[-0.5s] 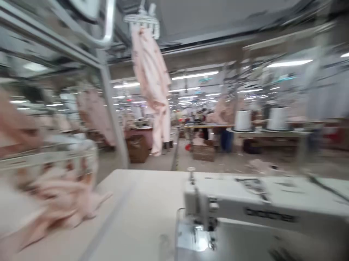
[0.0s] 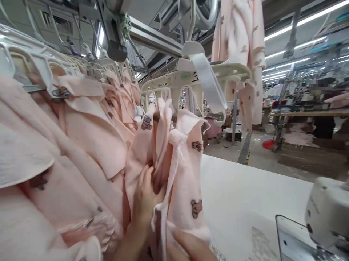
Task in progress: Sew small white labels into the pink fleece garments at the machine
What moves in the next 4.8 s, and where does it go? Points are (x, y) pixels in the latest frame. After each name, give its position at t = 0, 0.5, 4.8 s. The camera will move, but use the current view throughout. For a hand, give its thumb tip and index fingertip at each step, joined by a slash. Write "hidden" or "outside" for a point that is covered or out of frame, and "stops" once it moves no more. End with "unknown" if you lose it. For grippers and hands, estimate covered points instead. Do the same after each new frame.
pink fleece bear-print garment: (169, 181) (176, 186) hidden
left hand: (159, 174)/(154, 165) (154, 189)/(156, 191) (229, 129)/(225, 123)

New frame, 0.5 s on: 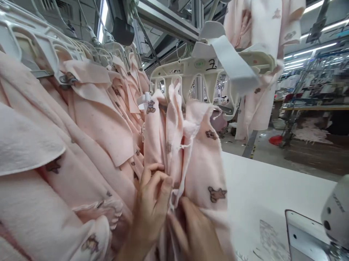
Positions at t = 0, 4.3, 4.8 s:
left hand: (167, 179)/(169, 182) (247, 121)/(243, 114) (267, 49)/(260, 48)

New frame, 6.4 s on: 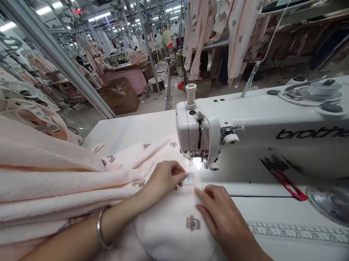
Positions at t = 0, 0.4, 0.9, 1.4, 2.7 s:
pink fleece bear-print garment: (98, 188) (117, 172) (123, 169) (117, 171) (119, 167)
small white label: (189, 178) (192, 175) (192, 174) (192, 174) (190, 165)
left hand: (188, 175)/(184, 179) (187, 173)/(187, 176) (187, 173)/(187, 175) (186, 195)/(190, 178) (183, 187)/(189, 172)
right hand: (205, 203)/(197, 191) (203, 187)/(198, 177) (201, 191)/(197, 177) (201, 190)/(196, 178) (198, 178)/(194, 169)

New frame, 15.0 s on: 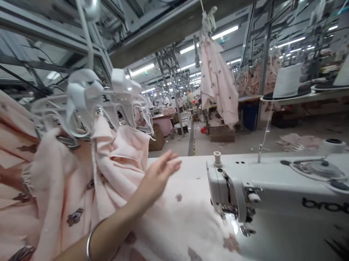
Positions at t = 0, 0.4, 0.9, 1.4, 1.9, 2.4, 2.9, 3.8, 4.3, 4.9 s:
pink fleece bear-print garment: hidden hidden (128, 192) (128, 192) (128, 192) (142, 199) (149, 204) stops
small white label: hidden (152, 135) outside outside (215, 248) (220, 226) (234, 240) stops
left hand: (176, 162)/(175, 152) (151, 134)/(152, 135) outside (217, 260)/outside (213, 237)/(210, 243) (219, 225)/(219, 228) (229, 235)/(227, 241) (223, 249)/(229, 240) outside/(236, 251) outside/(233, 247)

